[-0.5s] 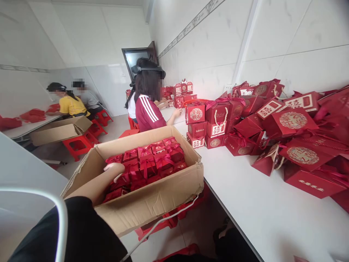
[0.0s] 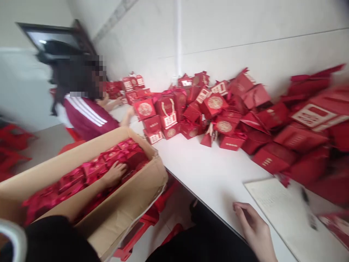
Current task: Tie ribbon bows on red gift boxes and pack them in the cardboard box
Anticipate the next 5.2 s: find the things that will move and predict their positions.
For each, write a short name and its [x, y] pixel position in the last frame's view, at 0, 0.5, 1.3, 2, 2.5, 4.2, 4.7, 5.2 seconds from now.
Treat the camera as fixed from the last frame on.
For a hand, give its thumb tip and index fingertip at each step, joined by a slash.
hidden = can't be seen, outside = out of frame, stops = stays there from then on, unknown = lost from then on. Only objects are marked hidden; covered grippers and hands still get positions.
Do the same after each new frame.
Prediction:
red gift box with ribbon and red cord: [214, 105] [214, 105] [214, 105] [214, 105] [214, 105] [211, 103] [203, 91] [227, 182]
black and clear pen: [309, 208] [310, 201] [300, 180] [285, 192] [283, 192] [271, 183] stops
white lined notepad: [289, 218] [289, 218] [261, 193] [259, 190] [259, 188] [255, 187] stops
right hand: [238, 206]/[235, 208] [312, 206]/[314, 205] [290, 179]/[289, 178] [255, 176]/[265, 188] [255, 178]/[265, 189] unknown

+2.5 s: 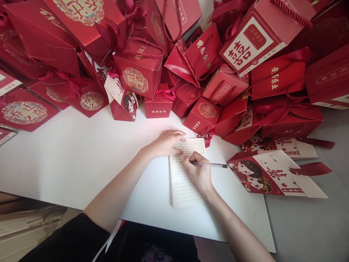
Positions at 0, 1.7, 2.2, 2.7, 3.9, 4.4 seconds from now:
red gift box with ribbon and red cord: [85, 20] [67, 13] hidden [151, 193] [119, 196] hidden
black and clear pen: [208, 164] [198, 189] stops
white lined notepad: [188, 173] [183, 189] stops
left hand: [182, 153]/[185, 144] [90, 56]/outside unknown

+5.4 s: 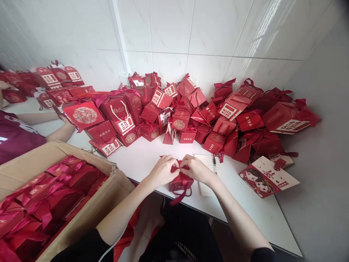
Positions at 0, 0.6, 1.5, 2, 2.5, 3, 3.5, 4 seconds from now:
left hand: [177, 169]/[178, 170] [177, 167]/[177, 170] [169, 156]/[170, 158] [145, 147]/[148, 150] [150, 142]/[152, 145] [177, 124]/[177, 133] [187, 133]/[185, 137] [183, 134]/[183, 140]
right hand: [182, 168]/[179, 171] [185, 167]/[184, 171] [187, 167]/[193, 171] [222, 153]/[221, 146] [234, 146]/[232, 146] [189, 130]/[189, 133] [191, 133]/[191, 135] [183, 130]/[187, 124]

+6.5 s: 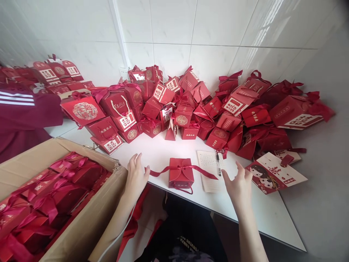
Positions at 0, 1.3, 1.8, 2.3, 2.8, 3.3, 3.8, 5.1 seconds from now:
left hand: [150, 165]/[147, 157] [168, 169]/[162, 175] [174, 167]/[172, 171] [182, 163]/[185, 165] [179, 161]/[179, 163] [180, 168]/[181, 169] [178, 161]/[178, 172] [172, 164]/[176, 172]
right hand: [221, 168]/[232, 161] [195, 168]/[196, 172] [181, 163]/[176, 164] [180, 165]/[178, 164] [181, 164]/[181, 164] [182, 164]/[184, 165] [183, 164]/[183, 164] [193, 165]/[192, 169]

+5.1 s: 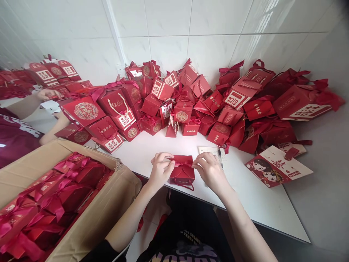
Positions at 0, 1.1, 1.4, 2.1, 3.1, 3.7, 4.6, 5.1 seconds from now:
left hand: [173, 161]/[177, 169] [168, 165]/[172, 171] [166, 165]/[171, 166] [182, 166]/[182, 166] [181, 167]/[182, 168] [182, 165]/[183, 168] [177, 163]/[172, 165] [176, 164]/[172, 171]
right hand: [194, 162]/[193, 166] [190, 164]/[196, 174] [193, 164]/[197, 173] [173, 155]/[174, 159] [192, 147]/[193, 153] [189, 145]/[192, 150] [193, 165]/[200, 175] [194, 163]/[200, 172]

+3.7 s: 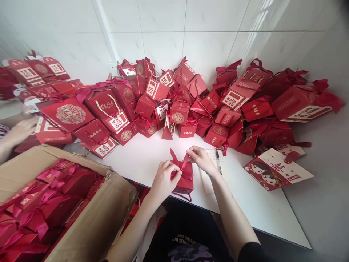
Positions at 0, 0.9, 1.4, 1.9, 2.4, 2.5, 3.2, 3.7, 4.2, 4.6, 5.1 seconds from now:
red gift box with ribbon and red cord: [183, 178] [181, 177] [182, 178] [183, 178] [182, 177] [181, 177] [174, 177] [174, 177] [174, 176] [173, 175] [178, 172]
left hand: [179, 171]/[180, 175] [173, 170]/[169, 171] [173, 171]/[169, 179] [172, 171]/[166, 178] [175, 178]/[170, 170] [173, 176]/[171, 168] [177, 155]/[176, 160] [160, 172]/[157, 175] [163, 167]/[162, 172] [161, 168]/[159, 172] [183, 210]/[183, 204]
right hand: [186, 149]/[189, 155] [190, 172]/[198, 182] [192, 170]/[198, 179] [195, 170]/[199, 177] [197, 164]/[196, 166] [196, 166]/[196, 165] [185, 186]/[189, 189] [175, 193]/[178, 199] [192, 214]/[194, 217] [178, 188]/[181, 154] [180, 188]/[203, 155]

